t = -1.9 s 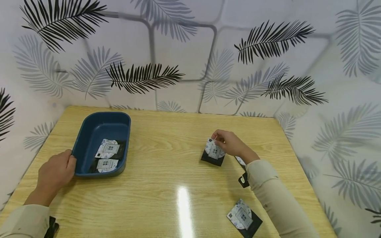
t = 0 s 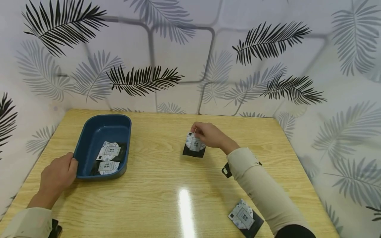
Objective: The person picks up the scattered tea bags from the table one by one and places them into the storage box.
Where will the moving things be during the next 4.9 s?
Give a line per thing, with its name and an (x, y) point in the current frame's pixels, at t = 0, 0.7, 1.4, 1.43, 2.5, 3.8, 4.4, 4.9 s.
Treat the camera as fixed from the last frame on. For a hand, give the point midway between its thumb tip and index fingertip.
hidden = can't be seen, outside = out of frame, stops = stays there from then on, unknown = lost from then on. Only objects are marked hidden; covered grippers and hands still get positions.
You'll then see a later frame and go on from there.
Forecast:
black and white tea bag: (195, 145) (189, 144) (183, 142) (182, 142) (163, 139) (127, 145) (119, 142) (116, 145)
right hand: (194, 133) (191, 130) (186, 129) (186, 129) (169, 125) (140, 130) (133, 133) (127, 137)

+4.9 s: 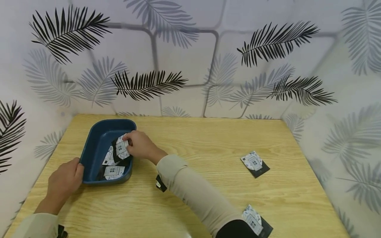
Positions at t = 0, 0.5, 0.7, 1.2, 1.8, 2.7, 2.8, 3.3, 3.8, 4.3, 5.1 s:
right hand: (132, 141) (132, 139) (132, 140) (146, 144) (160, 144) (206, 138) (211, 139) (229, 139) (238, 141) (246, 144) (251, 154)

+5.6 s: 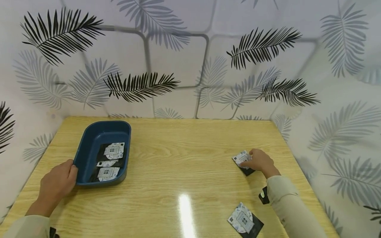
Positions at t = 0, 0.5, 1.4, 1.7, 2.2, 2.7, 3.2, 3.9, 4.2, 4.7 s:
black and white tea bag: (244, 162) (245, 163) (239, 158) (236, 157) (233, 155) (233, 155) (234, 151) (226, 147) (223, 146) (221, 144)
right hand: (241, 156) (242, 159) (242, 151) (239, 149) (237, 147) (238, 147) (238, 143) (230, 139) (228, 138) (227, 137)

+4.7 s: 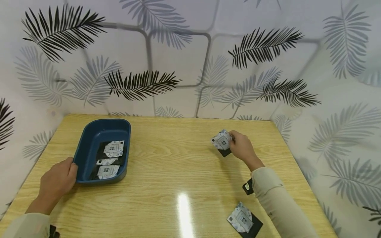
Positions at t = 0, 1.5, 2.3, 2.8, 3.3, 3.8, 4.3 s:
black and white tea bag: (223, 143) (213, 130) (201, 130) (195, 131) (184, 129) (177, 128) (167, 125)
right hand: (227, 136) (218, 123) (207, 124) (200, 125) (191, 123) (185, 122) (175, 121)

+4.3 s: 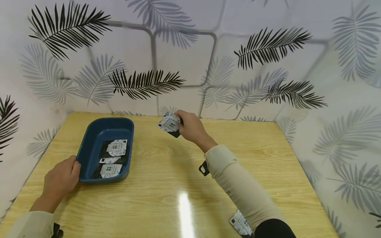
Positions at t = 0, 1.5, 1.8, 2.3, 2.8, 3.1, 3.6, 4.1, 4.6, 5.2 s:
black and white tea bag: (170, 124) (130, 130) (123, 134) (110, 140) (108, 144) (112, 145) (112, 145) (112, 140) (112, 139) (115, 139)
right hand: (178, 120) (140, 124) (134, 126) (121, 132) (120, 135) (124, 137) (124, 136) (123, 134) (124, 130) (126, 131)

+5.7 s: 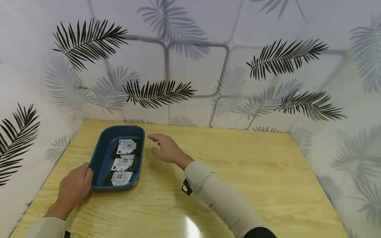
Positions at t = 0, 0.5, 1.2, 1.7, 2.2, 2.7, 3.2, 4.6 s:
right hand: (154, 140) (179, 145) (207, 151) (218, 156) (243, 165) (252, 177) (254, 190) (254, 215)

